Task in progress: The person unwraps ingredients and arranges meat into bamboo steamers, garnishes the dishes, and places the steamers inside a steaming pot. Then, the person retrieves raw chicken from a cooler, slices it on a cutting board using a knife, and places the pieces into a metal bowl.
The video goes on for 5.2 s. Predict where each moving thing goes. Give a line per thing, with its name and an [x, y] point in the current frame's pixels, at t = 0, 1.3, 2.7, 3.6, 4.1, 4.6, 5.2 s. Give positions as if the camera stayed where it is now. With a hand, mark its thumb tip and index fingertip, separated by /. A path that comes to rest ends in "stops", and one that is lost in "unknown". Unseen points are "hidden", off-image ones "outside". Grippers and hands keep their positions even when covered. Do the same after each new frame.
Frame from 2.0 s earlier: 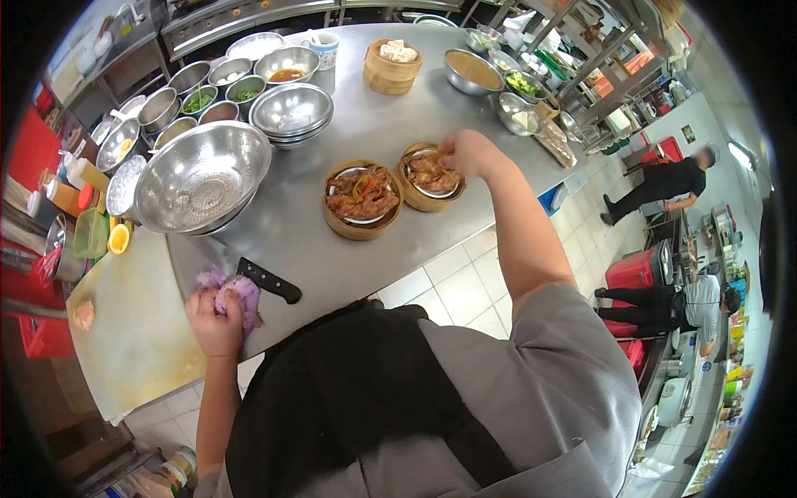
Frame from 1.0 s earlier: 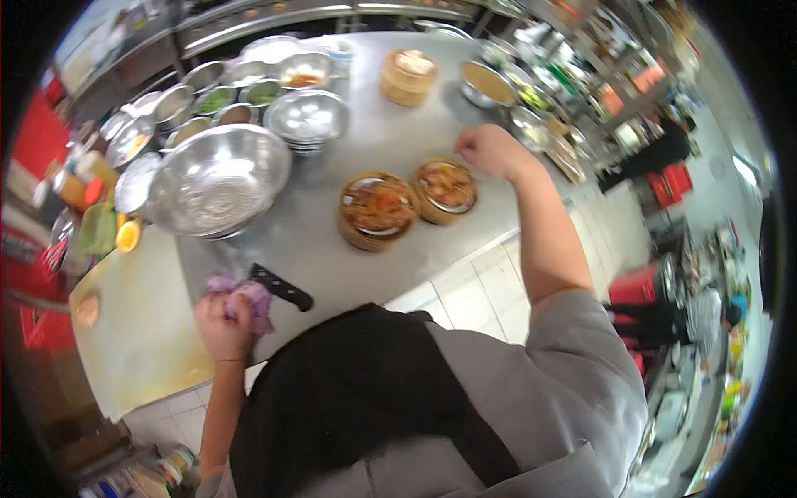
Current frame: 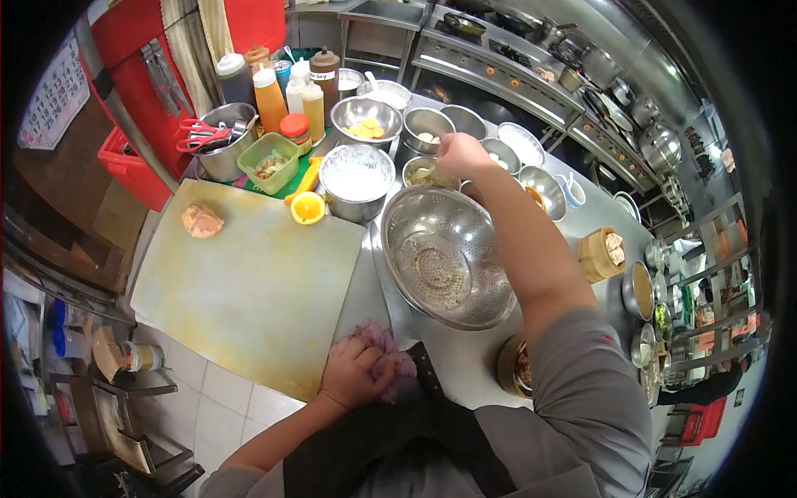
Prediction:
purple cloth: [384, 355] [413, 377] [501, 423] [501, 423] [501, 423] [393, 381] [370, 356]
white plastic spoon: [423, 174] [571, 277] [561, 352] [599, 364] [612, 357] [525, 248] [461, 198]
left hand: [390, 366]/[380, 359] [393, 370]/[388, 357] [555, 390]/[573, 368] [589, 395]/[609, 377] [587, 405]/[608, 384] [379, 394]/[377, 369] [352, 389]/[357, 372]
right hand: [439, 162]/[442, 161] [594, 286]/[587, 293] [591, 369]/[586, 367] [622, 383]/[621, 382] [631, 381]/[627, 377] [567, 295]/[564, 277] [375, 379]/[378, 371]

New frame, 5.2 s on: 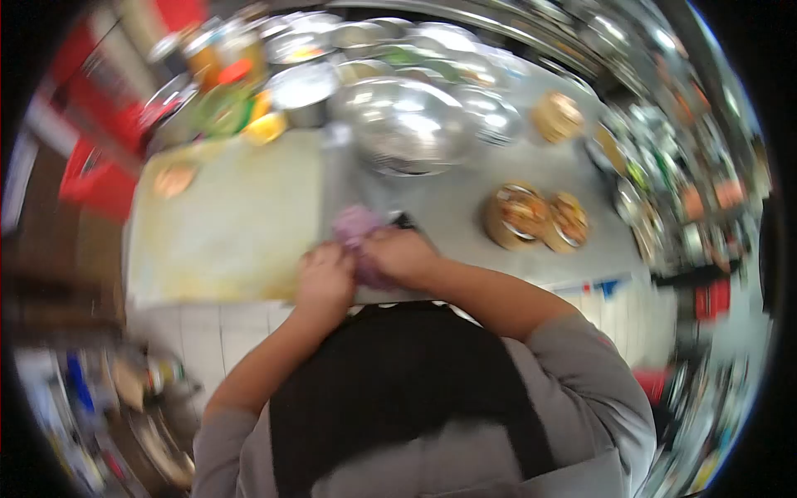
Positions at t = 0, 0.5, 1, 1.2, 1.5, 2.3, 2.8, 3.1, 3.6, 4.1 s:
purple cloth: [359, 239] [390, 234] [366, 231] [366, 231] [366, 231] [366, 231] hidden hidden hidden hidden
white plastic spoon: [401, 79] [348, 67] [348, 67] [348, 67] [348, 67] hidden hidden hidden hidden hidden
bamboo steamer of chicken feet: [517, 215] [517, 215] [533, 199] [544, 172] [546, 153] [552, 141] stops
bamboo steamer of chicken feet: [564, 222] [564, 222] [569, 174] [566, 155] [570, 144] [569, 135] stops
red cooler lid: [118, 56] [118, 56] [118, 56] [118, 56] [118, 56] [118, 56] [118, 56] [74, 108] [126, 52] [136, 105]
left hand: [352, 278]/[351, 258] [432, 263]/[421, 246] [523, 228]/[506, 223] [533, 191]/[521, 187] [535, 163]/[526, 158] [311, 383]/[290, 362] [152, 433]/[146, 425] [159, 427]/[158, 428] [117, 370]/[123, 376] [48, 237]/[50, 238]
right hand: [372, 262]/[372, 256] [561, 260]/[559, 267] [571, 193]/[569, 200] [570, 173]/[567, 180] [573, 159]/[568, 163] [465, 206]/[447, 187] [85, 315]/[73, 299] unknown

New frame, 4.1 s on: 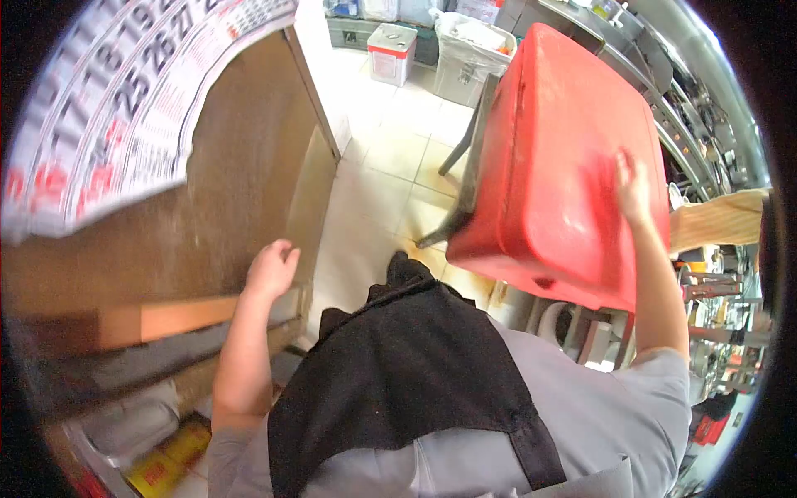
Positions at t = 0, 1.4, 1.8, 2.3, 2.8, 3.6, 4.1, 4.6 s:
red cooler lid: [588, 162] [655, 178] stops
white rag: hidden outside outside outside [612, 31] hidden hidden hidden
left hand: [296, 252]/[287, 247] [509, 16]/[510, 17] [556, 6]/[555, 1] [566, 6]/[563, 3] [612, 28]/[614, 35] [661, 91]/[661, 91] [691, 154]/[692, 157] [679, 165]/[677, 164]
right hand: [617, 157]/[623, 148] [601, 61]/[612, 67] [605, 62]/[614, 66] [631, 52]/[631, 55] [613, 30]/[613, 34] [673, 140]/[671, 143] [710, 199]/[707, 203] [725, 273]/[722, 279]

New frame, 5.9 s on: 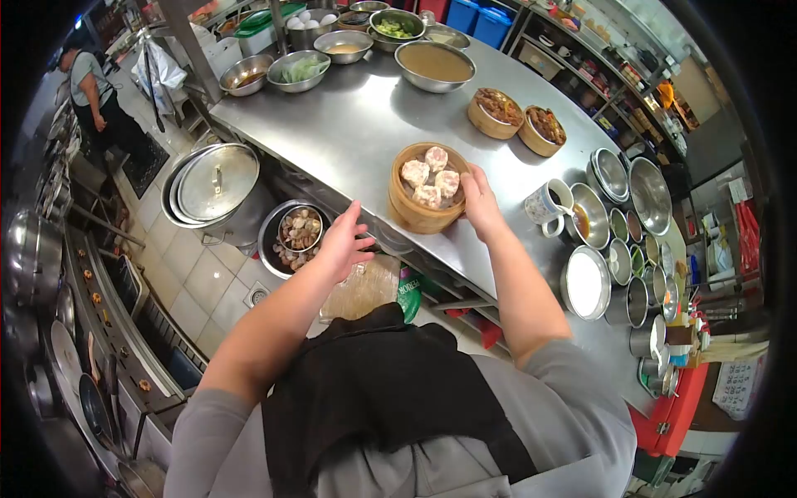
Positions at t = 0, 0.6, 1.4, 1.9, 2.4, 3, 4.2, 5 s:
stacked bamboo steamers of dumplings: [430, 187] [254, 216] [101, 233] [82, 204] [80, 187] [82, 172] [59, 204] [38, 256]
domed steel pot lid: hidden hidden hidden hidden [16, 243] hidden [72, 381] [91, 386]
left hand: [355, 203]/[356, 214] [203, 216]/[241, 210] [81, 248]/[98, 241] unknown
right hand: [466, 174]/[464, 168] [272, 179]/[271, 176] [97, 212]/[97, 227] [81, 185]/[79, 197] [78, 170]/[77, 183] [81, 158]/[79, 169] [54, 193]/[55, 206] [36, 249]/[39, 262]

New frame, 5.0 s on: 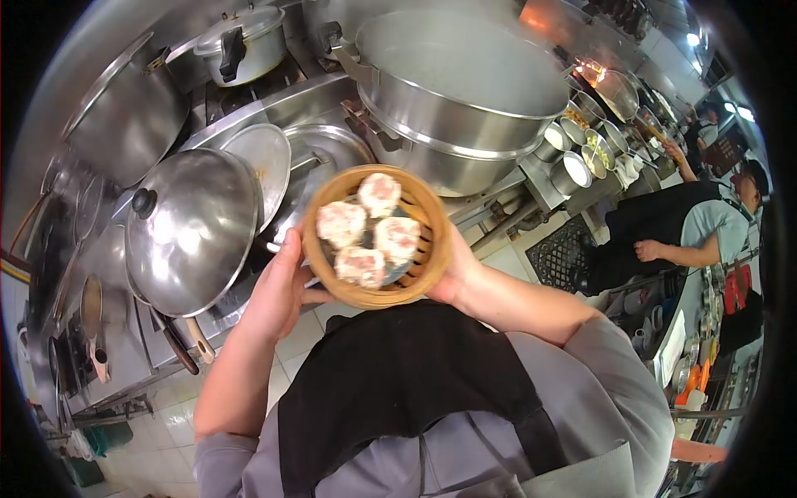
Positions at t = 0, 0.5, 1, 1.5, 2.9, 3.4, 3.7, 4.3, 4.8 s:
stacked bamboo steamers of dumplings: [376, 235] [387, 13] [488, 45] [479, 69] stops
left hand: [288, 226]/[324, 219] outside [456, 12]/[454, 33] [437, 10]/[409, 23] unknown
right hand: [419, 197]/[379, 209] outside/[419, 20] [516, 34]/[496, 49] [520, 66]/[511, 52] unknown

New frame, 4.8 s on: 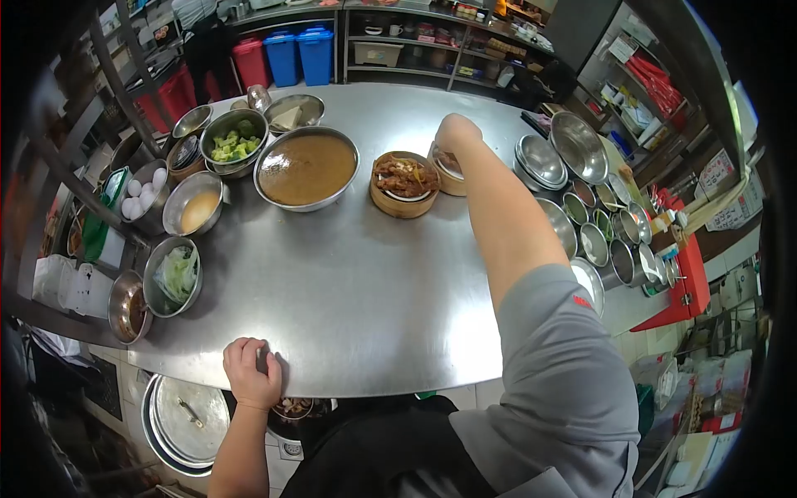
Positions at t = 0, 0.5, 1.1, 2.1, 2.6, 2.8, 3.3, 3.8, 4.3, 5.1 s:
bamboo steamer of chicken feet: [448, 169] [469, 153] [407, 140] [438, 244] [303, 425] [190, 487] hidden hidden hidden hidden
bamboo steamer of chicken feet: [405, 184] [405, 184] [393, 191] [446, 329] [382, 481] outside outside hidden hidden hidden
left hand: [269, 358]/[261, 345] [268, 358]/[259, 344] [269, 357]/[259, 345] [269, 374]/[253, 365] unknown
right hand: [445, 140]/[444, 139] [430, 149]/[432, 146] [410, 161]/[414, 153] [450, 282]/[452, 274] [360, 434]/[356, 425] [237, 495]/[229, 492] outside unknown

